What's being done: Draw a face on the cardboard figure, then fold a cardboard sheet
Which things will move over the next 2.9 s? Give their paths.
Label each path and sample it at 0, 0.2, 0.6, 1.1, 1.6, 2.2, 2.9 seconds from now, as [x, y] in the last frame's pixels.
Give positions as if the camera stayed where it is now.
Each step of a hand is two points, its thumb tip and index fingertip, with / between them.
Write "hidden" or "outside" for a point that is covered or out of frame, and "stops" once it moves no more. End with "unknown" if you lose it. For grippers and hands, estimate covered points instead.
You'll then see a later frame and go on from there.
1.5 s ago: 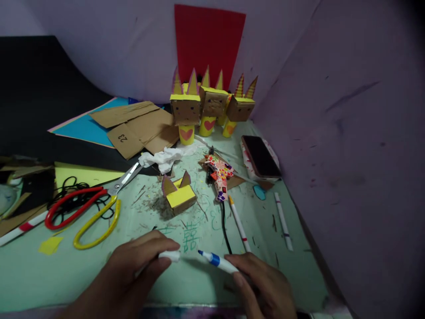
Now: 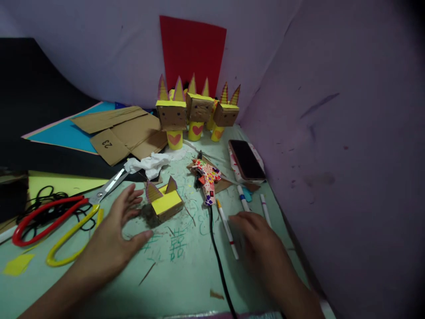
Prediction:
cardboard animal head with pink cheeks: [165, 203] [162, 201] [158, 198] [169, 209] [165, 210] [157, 193] [156, 205]
white marker with orange tip and red band: [227, 229] [226, 231] [217, 231] [244, 211] [208, 230] [205, 226] [199, 219]
right hand: [249, 235]/[227, 219] [234, 225]/[218, 224] [232, 219]/[223, 223] [225, 199]/[222, 194] [188, 227]/[191, 215] [196, 225]/[193, 199] [205, 218]/[196, 198]

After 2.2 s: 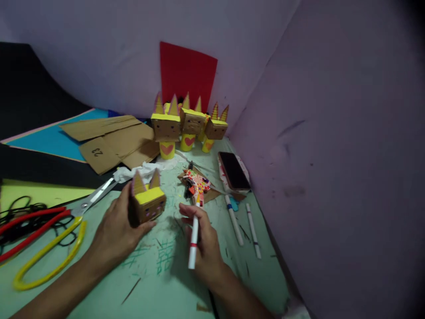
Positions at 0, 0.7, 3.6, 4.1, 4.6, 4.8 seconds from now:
cardboard animal head with pink cheeks: [148, 203] [148, 215] hidden hidden [170, 249] [173, 246]
crumpled white tissue: [141, 172] [141, 172] [137, 156] [125, 154] [113, 153] [113, 153]
flat cardboard sheet marked 23: [113, 142] [113, 142] [115, 134] [116, 133] [116, 137] [116, 137]
left hand: [154, 214]/[136, 181] [169, 260]/[174, 247] [130, 163]/[134, 166] [129, 161]/[139, 160] [153, 161]/[153, 167] [157, 162]/[155, 168]
right hand: [186, 235]/[184, 209] [195, 228]/[187, 208] unknown

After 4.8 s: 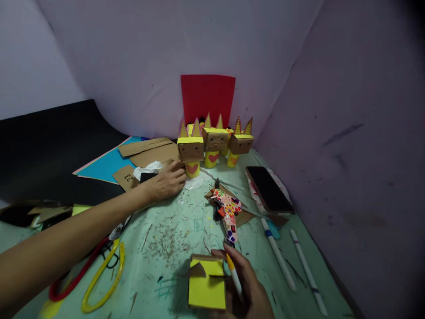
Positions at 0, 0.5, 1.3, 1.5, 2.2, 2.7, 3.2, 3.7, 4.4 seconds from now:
cardboard animal head with pink cheeks: [207, 283] [215, 249] [204, 240] stops
white marker with orange tip and red band: [234, 276] [236, 260] [252, 266] [243, 305] outside [194, 315] outside [201, 315] outside
white marker with magenta tip: hidden [170, 209] [148, 238] [152, 265] [178, 304] [157, 291] [154, 297] [140, 262] [164, 299]
white marker cap: hidden [195, 221] [161, 273] [141, 314] outside outside outside [189, 312] outside
scissors with red and yellow handles: [106, 247] [87, 255] [82, 259] [103, 247] stops
left hand: [184, 182]/[182, 188] [163, 202]/[160, 196] [148, 214]/[147, 213] [173, 258]/[168, 259] outside [163, 241]/[152, 269] [152, 240]/[130, 272] [149, 223]/[138, 241] outside
right hand: [212, 309]/[221, 249] [215, 265]/[227, 230] [233, 274]/[240, 236] [246, 298]/[218, 294] outside [179, 313]/outside outside [182, 313]/outside outside

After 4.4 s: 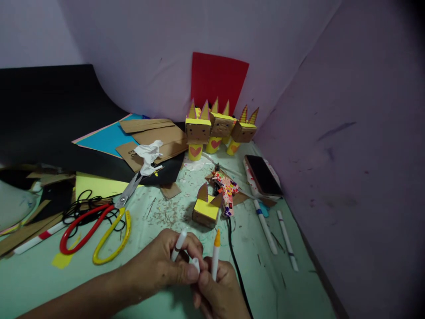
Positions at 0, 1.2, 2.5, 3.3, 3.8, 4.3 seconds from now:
cardboard animal head with pink cheeks: [207, 211] [207, 211] [207, 211] [203, 209] [199, 209] [198, 205]
white marker with orange tip and red band: [215, 261] [208, 265] [286, 228] stops
white marker with magenta tip: [178, 247] [174, 246] [256, 241] [238, 209] [257, 228] [251, 253]
left hand: [200, 268]/[201, 268] [195, 255]/[192, 264] [192, 229]/[191, 194] [196, 217]/[198, 195] [196, 214]/[195, 201] [197, 211]/[192, 199]
right hand: [199, 264]/[189, 294] [210, 262]/[207, 285] [241, 236]/[235, 239] [224, 217]/[234, 198] [246, 216]/[242, 218] [229, 225]/[224, 234]

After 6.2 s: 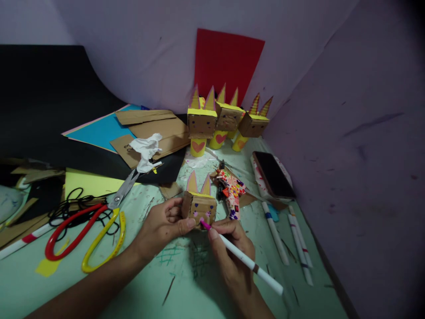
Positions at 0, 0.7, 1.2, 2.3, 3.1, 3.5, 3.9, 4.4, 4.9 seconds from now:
white marker with magenta tip: [242, 257] [241, 256] [242, 256] [244, 245] [238, 243] stops
right hand: [212, 230]/[213, 236] [212, 230]/[212, 234] [212, 230]/[213, 236] [214, 222]/[212, 230] [209, 221]/[207, 228] stops

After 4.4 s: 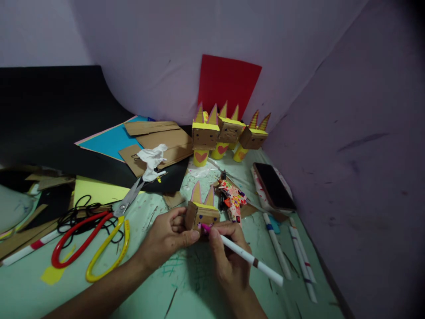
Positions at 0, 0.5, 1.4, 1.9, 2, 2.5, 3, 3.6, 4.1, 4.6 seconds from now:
white marker with magenta tip: [242, 253] [241, 253] [251, 251] stops
right hand: [213, 232]/[211, 237] [211, 232]/[210, 238] [224, 229]/[221, 238] [222, 228]/[221, 236] [222, 227]/[220, 237] [224, 226]/[222, 238] [226, 225]/[224, 238] [224, 227]/[222, 239] [222, 229]/[222, 238] [222, 227]/[222, 235]

